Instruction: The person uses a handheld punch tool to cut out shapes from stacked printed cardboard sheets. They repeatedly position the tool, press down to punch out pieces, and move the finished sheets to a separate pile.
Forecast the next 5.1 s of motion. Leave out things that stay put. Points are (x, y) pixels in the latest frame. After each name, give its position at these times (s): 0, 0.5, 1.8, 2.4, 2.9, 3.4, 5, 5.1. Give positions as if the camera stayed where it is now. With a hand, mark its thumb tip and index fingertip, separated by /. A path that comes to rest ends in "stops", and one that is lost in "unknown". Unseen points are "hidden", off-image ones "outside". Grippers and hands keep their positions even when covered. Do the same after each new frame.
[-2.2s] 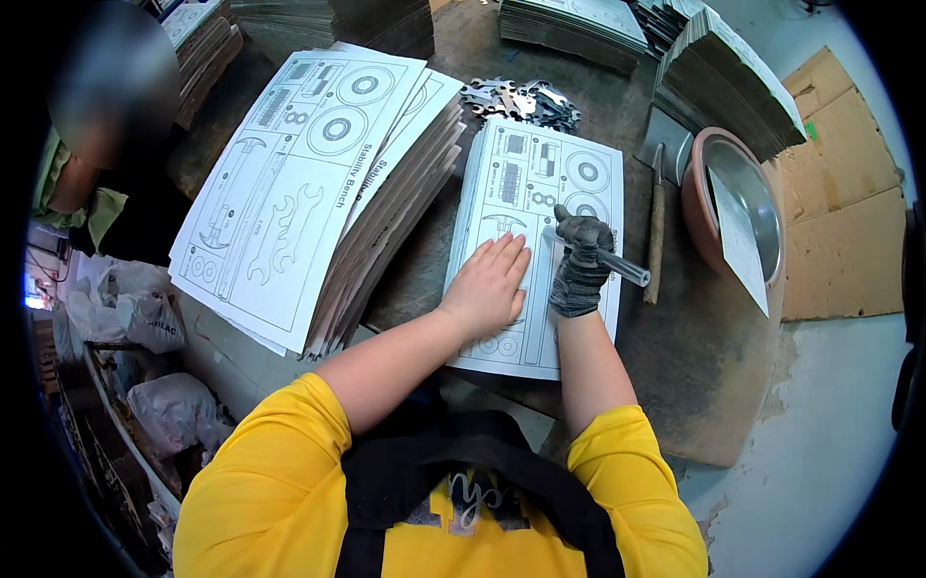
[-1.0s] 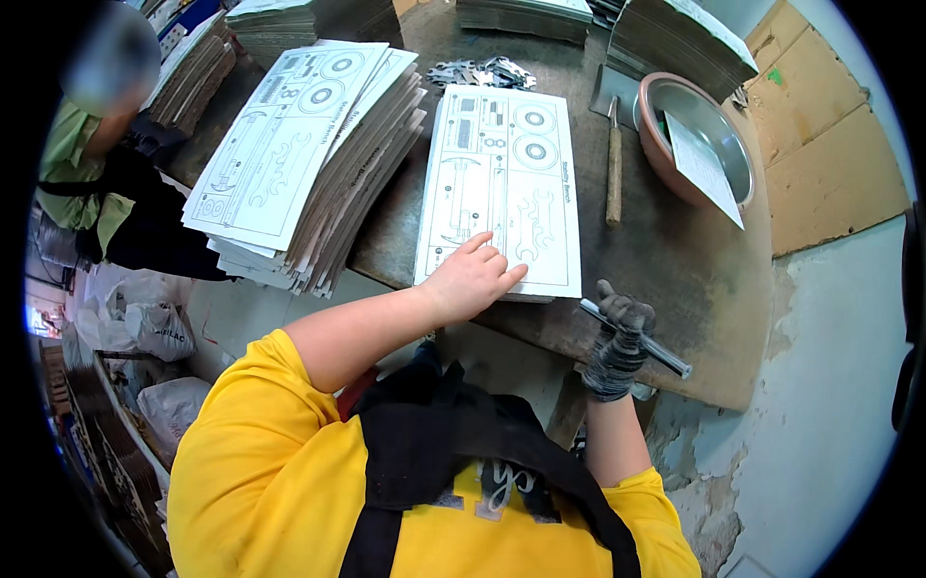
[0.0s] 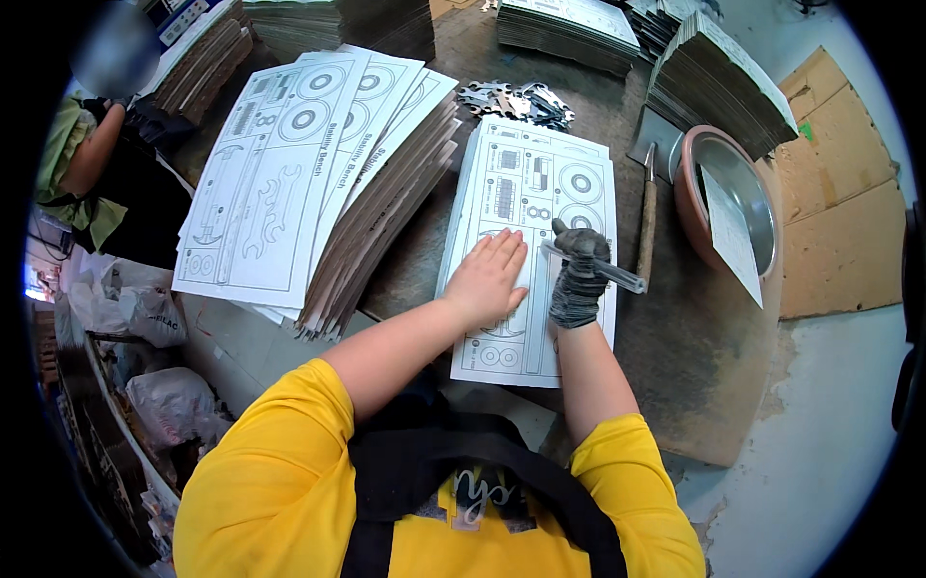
metal rod punch tool: (595, 266) (559, 340) (672, 417) (569, 363) (589, 242) (544, 380) (597, 286) (584, 247)
printed cardboard sheet: (534, 243) (534, 243) (351, 70) (255, 173) (255, 173) (255, 173) hidden hidden
left hand: (519, 291)/(523, 249) (516, 283)/(520, 242) (168, 210)/(182, 176) (390, 300)/(420, 277) (518, 277)/(517, 236) (514, 271)/(515, 232) (468, 299)/(491, 275) (509, 278)/(520, 245)
right hand: (587, 239)/(574, 245) (530, 306)/(527, 294) (684, 394)/(663, 406) (533, 342)/(543, 332) (578, 215)/(567, 231) (531, 325)/(517, 306) (593, 256)/(579, 268) (575, 220)/(564, 229)

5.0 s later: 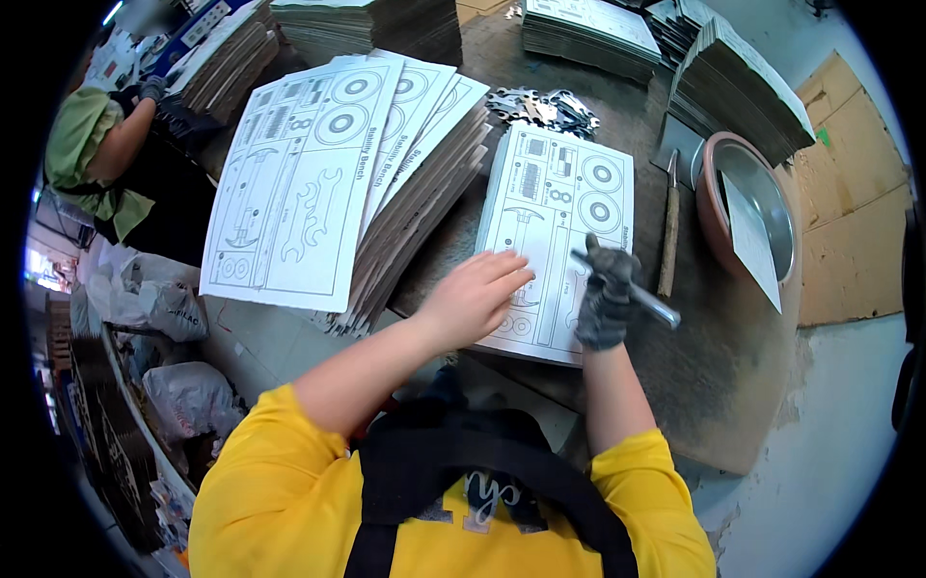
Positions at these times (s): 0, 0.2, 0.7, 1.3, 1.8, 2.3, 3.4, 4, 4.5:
metal rod punch tool: (625, 288) (613, 250) (564, 377) (664, 415) (666, 384) (631, 274) (620, 398) (673, 396) (627, 289)
printed cardboard sheet: (557, 238) (557, 238) (557, 238) (563, 253) (417, 222) (306, 163) (306, 163) (306, 163) hidden
printed cardboard sheet: hidden hidden hidden hidden (556, 240) (556, 240) (556, 240) (464, 162) (300, 169)
left hand: (500, 297)/(524, 274) (539, 280)/(551, 248) (536, 276)/(548, 247) (541, 349)/(565, 335) (275, 286)/(276, 259) (344, 279)/(377, 245) (534, 340)/(555, 318) (333, 277)/(366, 240) (475, 310)/(503, 293)
right hand: (622, 258)/(608, 270) (605, 223)/(594, 232) (540, 328)/(541, 310) (662, 385)/(651, 394) (674, 355)/(653, 366) (628, 243)/(613, 260) (621, 364)/(602, 375) (682, 368)/(664, 378) (621, 257)/(609, 270)

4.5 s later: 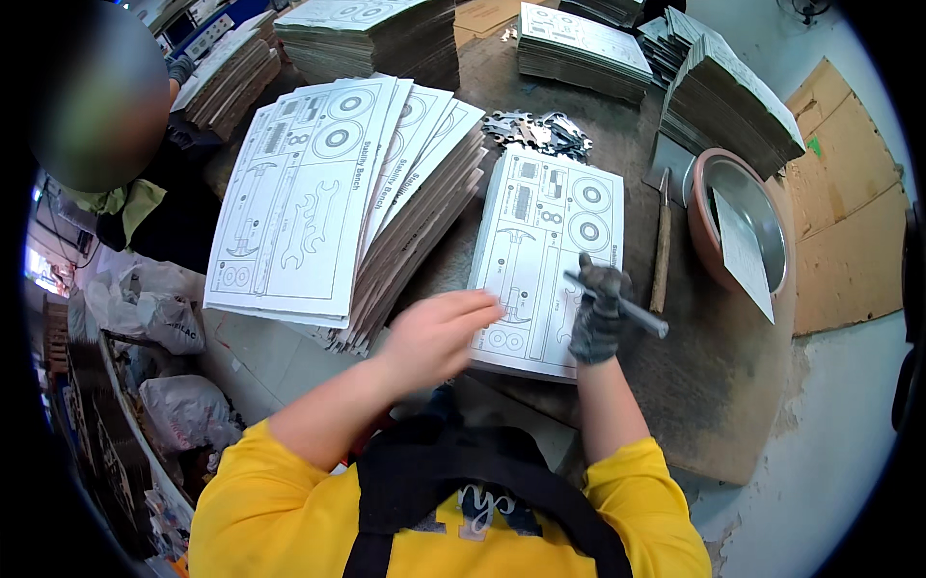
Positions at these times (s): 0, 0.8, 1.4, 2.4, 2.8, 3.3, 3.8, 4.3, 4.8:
metal rod punch tool: (616, 303) (534, 419) (676, 420) (592, 256) (550, 389) (630, 406) (692, 416) (639, 323) (571, 289)
printed cardboard sheet: (550, 257) (550, 257) (544, 269) (308, 198) (308, 198) (308, 198) (308, 198) hidden hidden
printed cardboard sheet: hidden hidden hidden (546, 257) (546, 257) (546, 257) (537, 216) (306, 198) (306, 198)
left hand: (467, 329)/(494, 313) (522, 300)/(532, 270) (525, 354)/(558, 336) (523, 314)/(528, 275) (519, 308)/(527, 274) (529, 367)/(553, 340) (447, 300)/(501, 276) (380, 334)/(412, 319) (521, 313)/(528, 279)
right hand: (609, 273)/(598, 286) (505, 387)/(518, 384) (686, 394)/(670, 404) (579, 230)/(570, 238) (528, 351)/(529, 334) (635, 379)/(619, 392) (705, 394)/(689, 403) (641, 298)/(626, 310) (547, 256)/(547, 254)

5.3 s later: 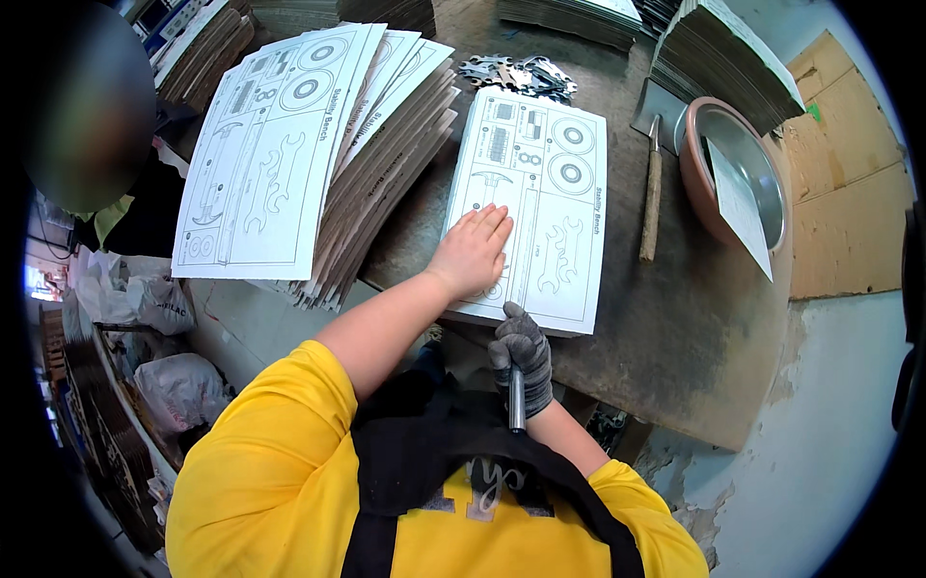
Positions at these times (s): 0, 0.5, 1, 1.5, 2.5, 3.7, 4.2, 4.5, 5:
metal rod punch tool: (517, 379) (624, 356) (673, 371) (612, 230) (509, 374) (653, 350) (578, 204) (554, 208) (567, 215)
printed cardboard sheet: (531, 202) (527, 207) (524, 140) (270, 154) (270, 154) hidden hidden hidden hidden
printed cardboard sheet: hidden hidden (526, 209) (526, 209) (526, 209) (284, 144) (277, 155) stops
left hand: (498, 253)/(508, 221) (501, 308)/(523, 275) (390, 228)/(451, 180) (344, 282)/(373, 260) (496, 260)/(503, 226) (216, 260)/(231, 226) (499, 260)/(508, 222) stops
right hand: (488, 342)/(503, 347) (626, 325)/(609, 334) (683, 343)/(667, 355) (610, 199)/(594, 216) (480, 338)/(496, 341) (665, 327)/(645, 338) (568, 173)/(557, 189) (527, 179)/(523, 187) (540, 184)/(531, 189)

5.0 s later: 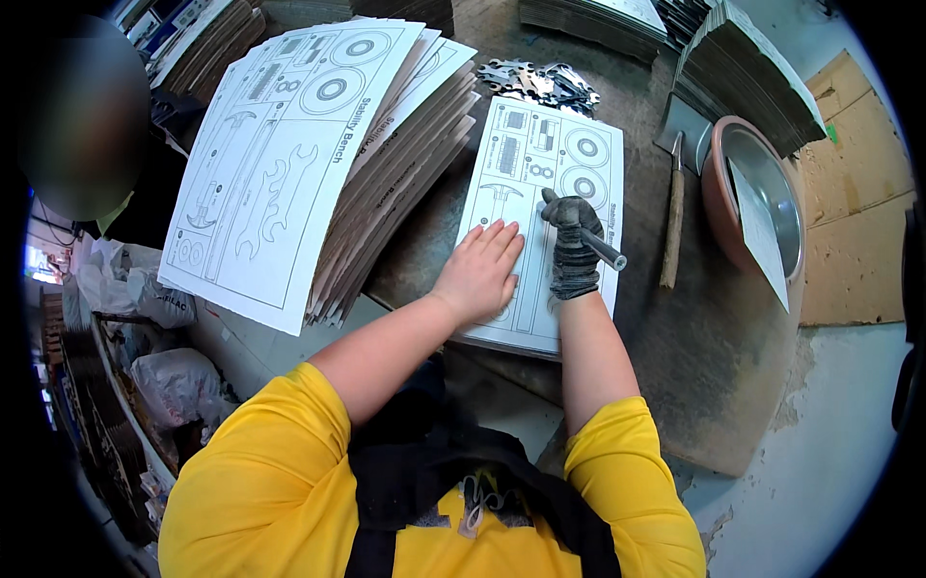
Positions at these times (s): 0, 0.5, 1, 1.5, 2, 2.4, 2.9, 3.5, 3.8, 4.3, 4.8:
metal rod punch tool: (587, 237) (538, 406) (563, 382) (659, 439) (673, 419) (653, 372) (600, 228) (536, 382) (530, 410) (659, 427) (663, 391)
printed cardboard sheet: (541, 217) (541, 217) (541, 217) (545, 228) (563, 195) (262, 149) (272, 150) (272, 150) (272, 150) (272, 150) hidden
printed cardboard sheet: hidden hidden hidden hidden (540, 221) (540, 221) (540, 221) (540, 221) (540, 221) (539, 239) (274, 121)
left hand: (511, 276)/(519, 239) (511, 273)/(518, 237) (508, 272)/(518, 238) (513, 326)/(542, 301) (466, 275)/(531, 237) (198, 269)/(222, 235) (513, 279)/(519, 238) (510, 270)/(518, 233) (508, 266)/(518, 228) (517, 339)/(546, 324) (196, 254)/(219, 216)
right hand: (560, 203)/(550, 207) (505, 368)/(512, 366) (535, 341)/(528, 345) (665, 417)/(651, 425) (686, 400)/(666, 409) (662, 347)/(643, 361) (596, 198)/(579, 212) (513, 337)/(513, 327) (498, 369)/(507, 373) (661, 400)/(650, 404) (668, 360)/(649, 373)

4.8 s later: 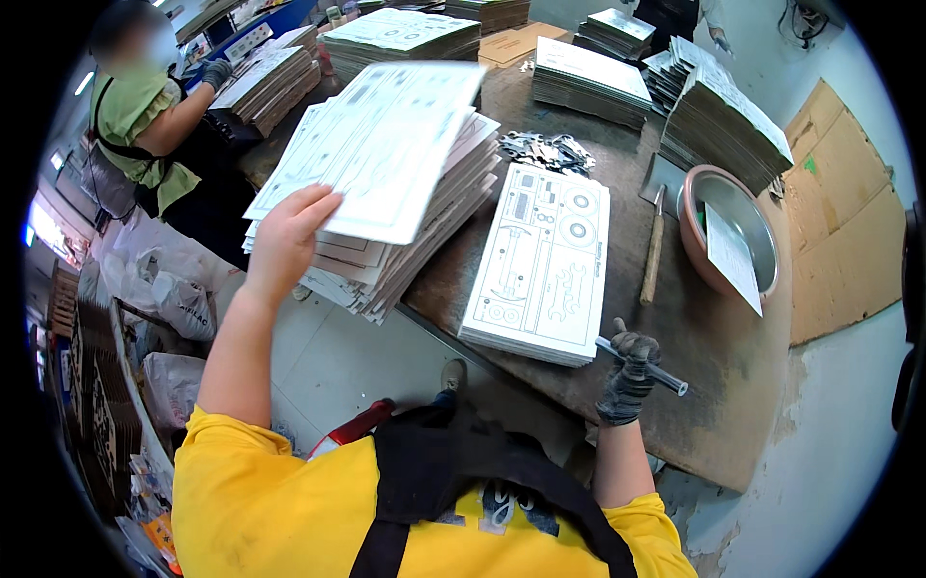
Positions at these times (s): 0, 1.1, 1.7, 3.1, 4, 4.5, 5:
metal rod punch tool: (642, 366) (563, 303) (611, 368) (584, 250) (540, 366) (650, 406) (628, 362)
printed cardboard sheet: (379, 149) (365, 169) (365, 169) hidden hidden hidden hidden
printed cardboard sheet: hidden hidden hidden (546, 257) (546, 257) (539, 258) (365, 137)
left hand: (306, 220)/(337, 196) (518, 291)/(528, 266) (524, 320)/(539, 293) (521, 295)/(527, 266) (519, 287)/(524, 261) (523, 336)/(548, 324) (299, 216)/(327, 185)
right hand: (642, 337)/(630, 353) (541, 272)/(539, 270) (606, 341)/(599, 352) (580, 226)/(568, 241) (535, 342)/(530, 353) (663, 386)/(646, 399) (646, 340)/(630, 357)

